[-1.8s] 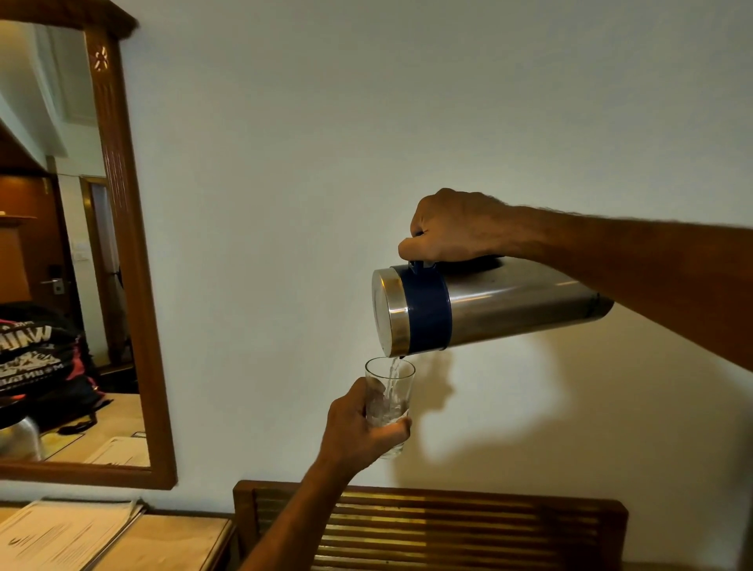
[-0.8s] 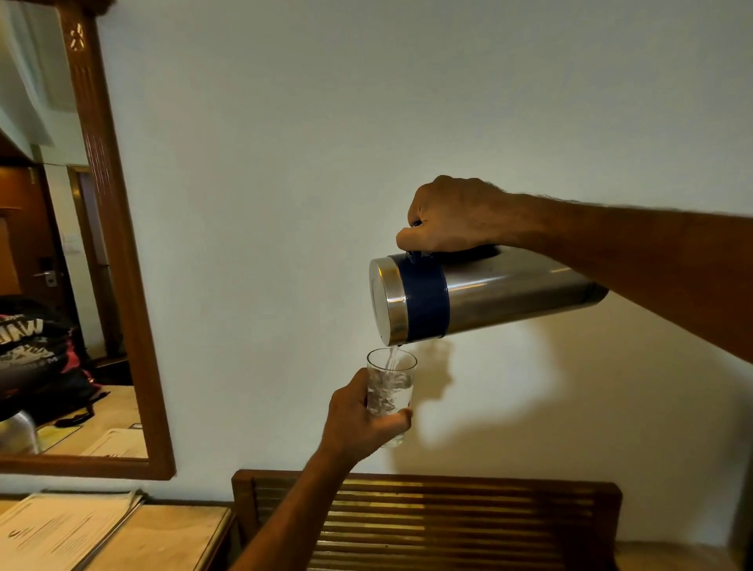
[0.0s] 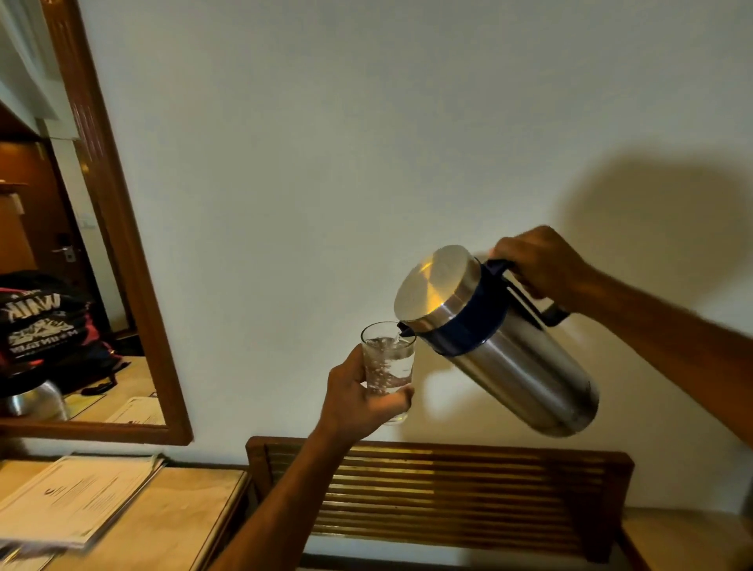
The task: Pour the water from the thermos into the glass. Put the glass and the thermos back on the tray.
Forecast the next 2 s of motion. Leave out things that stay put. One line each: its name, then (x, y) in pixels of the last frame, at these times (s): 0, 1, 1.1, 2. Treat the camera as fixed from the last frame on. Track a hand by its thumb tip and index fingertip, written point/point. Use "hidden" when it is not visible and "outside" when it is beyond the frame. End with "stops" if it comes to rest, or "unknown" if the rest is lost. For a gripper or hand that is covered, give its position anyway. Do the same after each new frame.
clear drinking glass: (388, 371) outside outside outside
steel thermos with blue band: (498, 341) outside outside outside
left hand: (412, 390)/(396, 352) outside outside outside
right hand: (494, 251)/(513, 273) outside outside outside

